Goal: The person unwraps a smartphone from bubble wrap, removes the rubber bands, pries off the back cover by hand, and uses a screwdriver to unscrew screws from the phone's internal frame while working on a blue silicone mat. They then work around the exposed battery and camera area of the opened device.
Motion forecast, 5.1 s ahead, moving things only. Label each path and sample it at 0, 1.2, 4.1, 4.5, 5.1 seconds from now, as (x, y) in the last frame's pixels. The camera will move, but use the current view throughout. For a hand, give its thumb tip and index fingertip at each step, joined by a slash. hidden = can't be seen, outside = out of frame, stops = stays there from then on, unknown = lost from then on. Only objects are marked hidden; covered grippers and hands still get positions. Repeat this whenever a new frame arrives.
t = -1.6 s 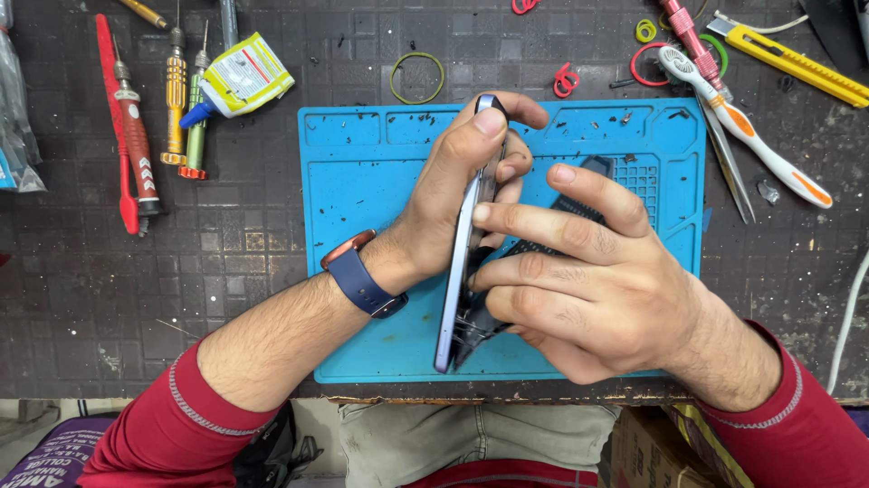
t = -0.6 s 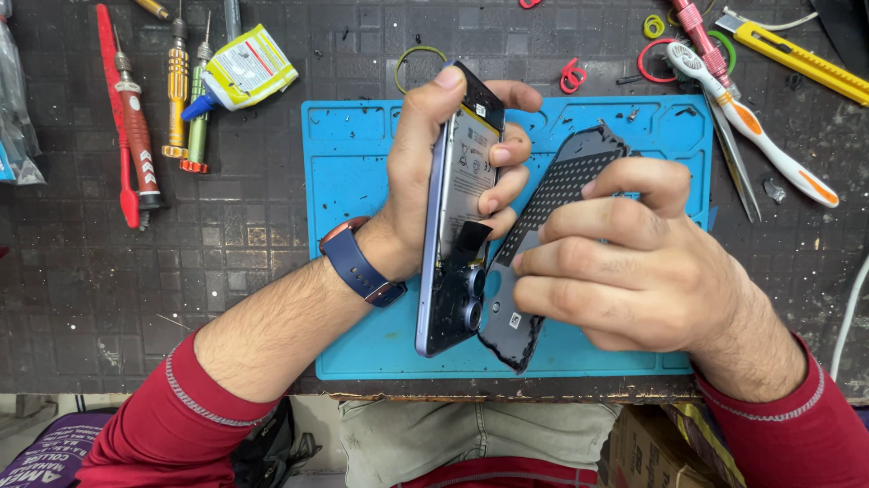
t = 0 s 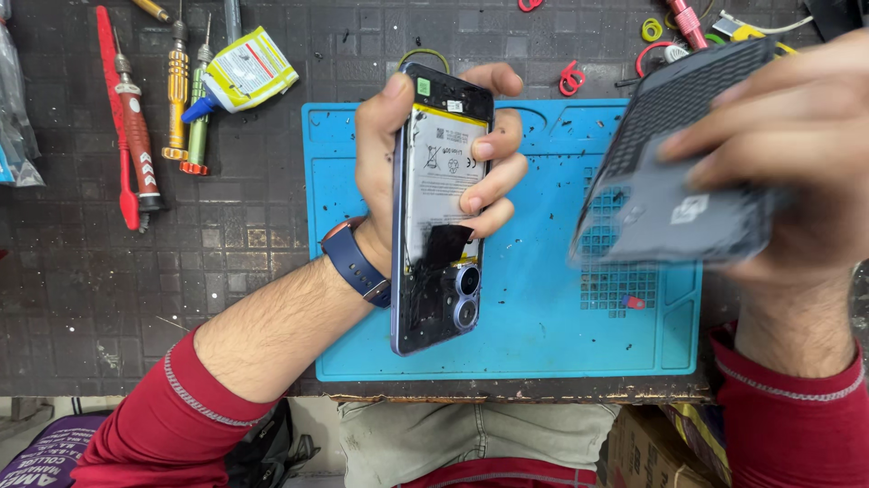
smartphone with exposed battery: (441, 207) (490, 327) (497, 222) (498, 221) (503, 227)
phone back cover: (675, 160) (517, 37) hidden hidden (466, 29)
left hand: (391, 76)/(507, 102) (589, 262)/(630, 316) unknown
right hand: (666, 182)/(685, 165) (610, 123)/(600, 123) (500, 262)/(520, 190) (499, 261)/(521, 197) (491, 290)/(517, 198)

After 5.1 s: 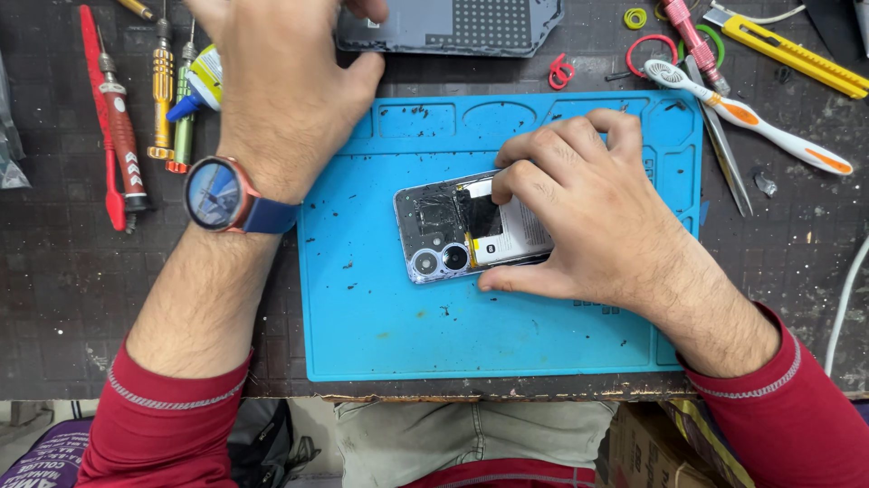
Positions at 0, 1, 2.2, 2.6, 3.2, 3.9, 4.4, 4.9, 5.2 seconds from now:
smartphone with exposed battery: (496, 224) (507, 226) (512, 228) (517, 230) (516, 232) (509, 231) (508, 230) (506, 233) (500, 233)
phone back cover: (455, 23) (434, 30) stops
pink-red metal screwdriver: (690, 35) (673, 7) (647, 42) (649, 44) (809, 6) (619, 196) (630, 158) (702, 41) (709, 10)
left hand: (351, 54)/(364, 26) (588, 388)/(562, 389) (522, 284)/(555, 207) (519, 279)/(561, 185) (511, 278)/(556, 169) (505, 282)/(552, 168) (503, 279)/(550, 168) (501, 279)/(546, 173) (493, 280)/(539, 178)
right hand: (485, 288)/(509, 194) (719, 65)/(693, 50) (677, 53)/(676, 36) (673, 65)/(672, 41) (713, 49)/(718, 36) (608, 231)/(605, 205) (620, 192)/(614, 171) (681, 67)/(717, 52) (701, 43)/(712, 31)

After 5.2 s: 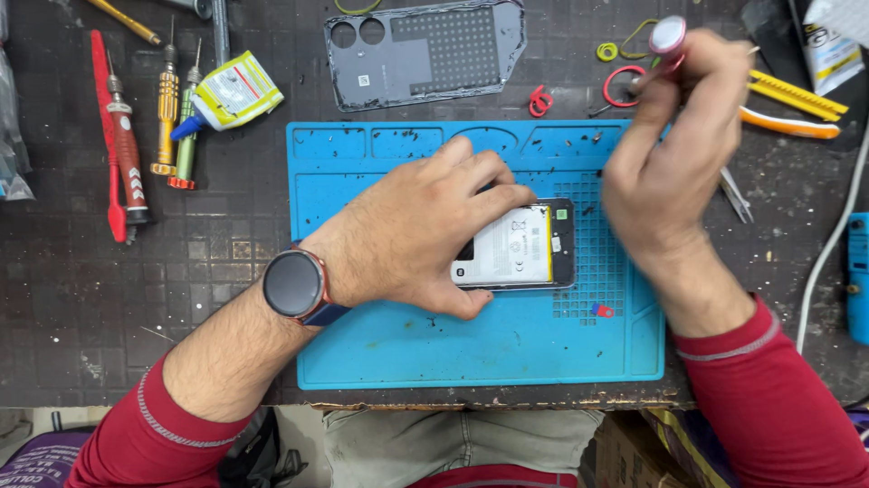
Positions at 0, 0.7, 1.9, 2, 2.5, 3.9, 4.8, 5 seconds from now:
pink-red metal screwdriver: (664, 57) (643, 167) (614, 195) (611, 196) (611, 203) (617, 189) stops
left hand: (476, 294)/(519, 199) (475, 300)/(517, 199) (471, 301)/(510, 199) (472, 304)/(511, 201) (497, 308)/(524, 222) (493, 309)/(521, 210) stops
right hand: (664, 81)/(673, 71) (605, 184)/(686, 137) (616, 199)/(666, 180) (609, 203)/(667, 183) (615, 208)/(665, 191) (614, 195)/(685, 158) (620, 203)/(696, 163) (627, 193)/(701, 167)

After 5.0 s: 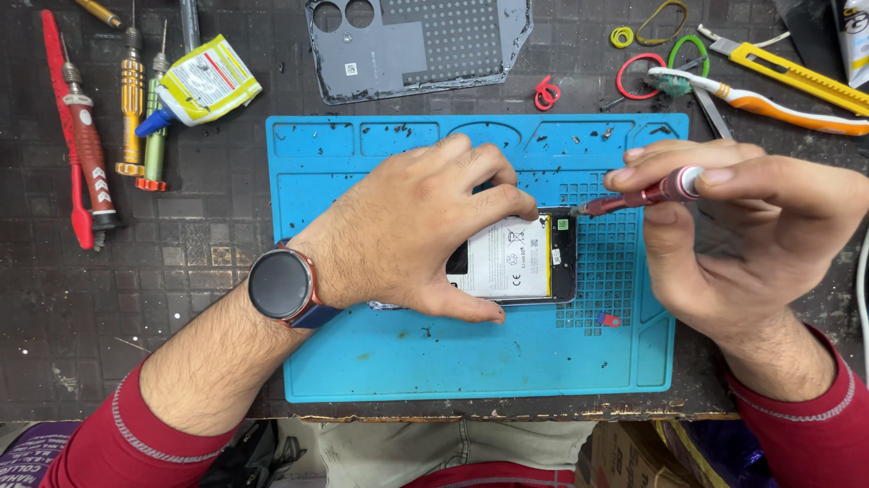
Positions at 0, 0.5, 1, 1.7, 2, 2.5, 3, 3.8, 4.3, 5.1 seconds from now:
pink-red metal screwdriver: (635, 198) (629, 214) (632, 201) (635, 205) (630, 212) (655, 208) (626, 218) (620, 223) (618, 218) (607, 236)
left hand: (494, 318)/(524, 214) (495, 318)/(525, 213) (495, 317)/(524, 212) (496, 318)/(525, 212) (497, 317)/(523, 214) (508, 292)/(518, 211) (510, 266)/(516, 213) (510, 269)/(517, 213) (508, 268)/(515, 213) (502, 274)/(509, 218)
right hand: (643, 197)/(731, 171) (630, 215)/(717, 189) (632, 205)/(711, 173) (635, 206)/(722, 173) (628, 215)/(701, 181) (667, 212)/(742, 160) (636, 219)/(685, 176) (629, 228)/(675, 200) (625, 218)/(691, 192) (609, 245)/(673, 210)

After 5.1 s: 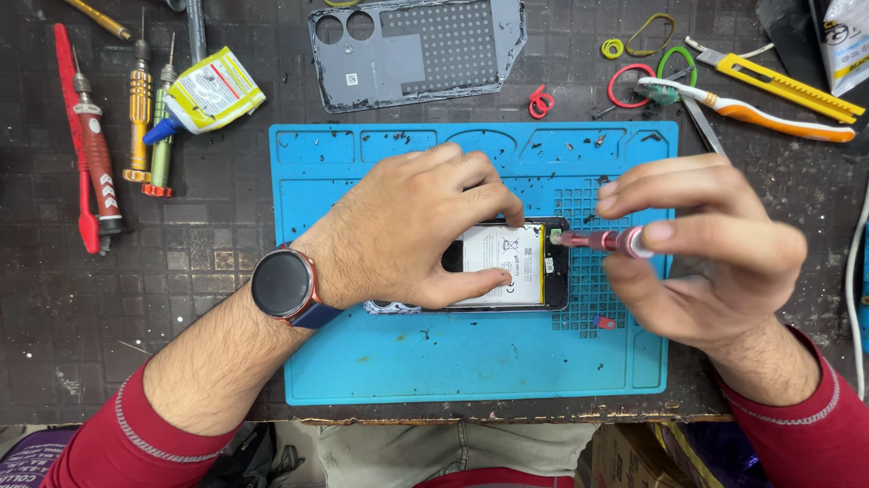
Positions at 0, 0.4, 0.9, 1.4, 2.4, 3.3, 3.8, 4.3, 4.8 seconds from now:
pink-red metal screwdriver: (600, 240) (594, 235) (598, 235) (602, 225) (599, 229) (606, 233) (608, 225) (636, 214) (603, 240)
right hand: (602, 249)/(663, 214) (602, 248)/(660, 214) (599, 243)/(650, 218) (607, 239)/(668, 204) (600, 243)/(653, 214) (607, 239)/(670, 209) (621, 226)/(682, 197) (645, 211)/(718, 179) (613, 232)/(678, 200)

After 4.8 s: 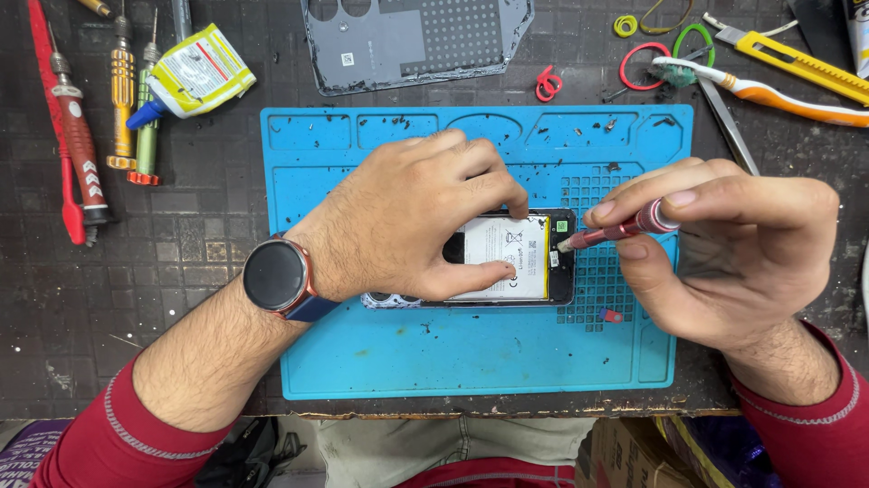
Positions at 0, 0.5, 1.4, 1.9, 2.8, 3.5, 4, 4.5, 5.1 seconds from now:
pink-red metal screwdriver: (614, 230) (607, 257) (612, 236) (616, 245) (616, 236) (610, 233) (626, 235) (645, 235) (647, 212)
left hand: (502, 269)/(508, 215) (504, 269)/(507, 215) (501, 267)/(507, 217) (502, 268)/(508, 215) (503, 268)/(509, 214) (502, 269)/(508, 215) (502, 269)/(507, 216) (517, 266)/(507, 219) (503, 247)/(497, 233)
right hand: (623, 222)/(696, 188) (608, 272)/(648, 262) (635, 239)/(674, 222) (615, 255)/(662, 238) (639, 236)/(675, 222) (623, 240)/(668, 214) (641, 231)/(716, 200) (672, 229)/(761, 201) (667, 205)/(743, 182)

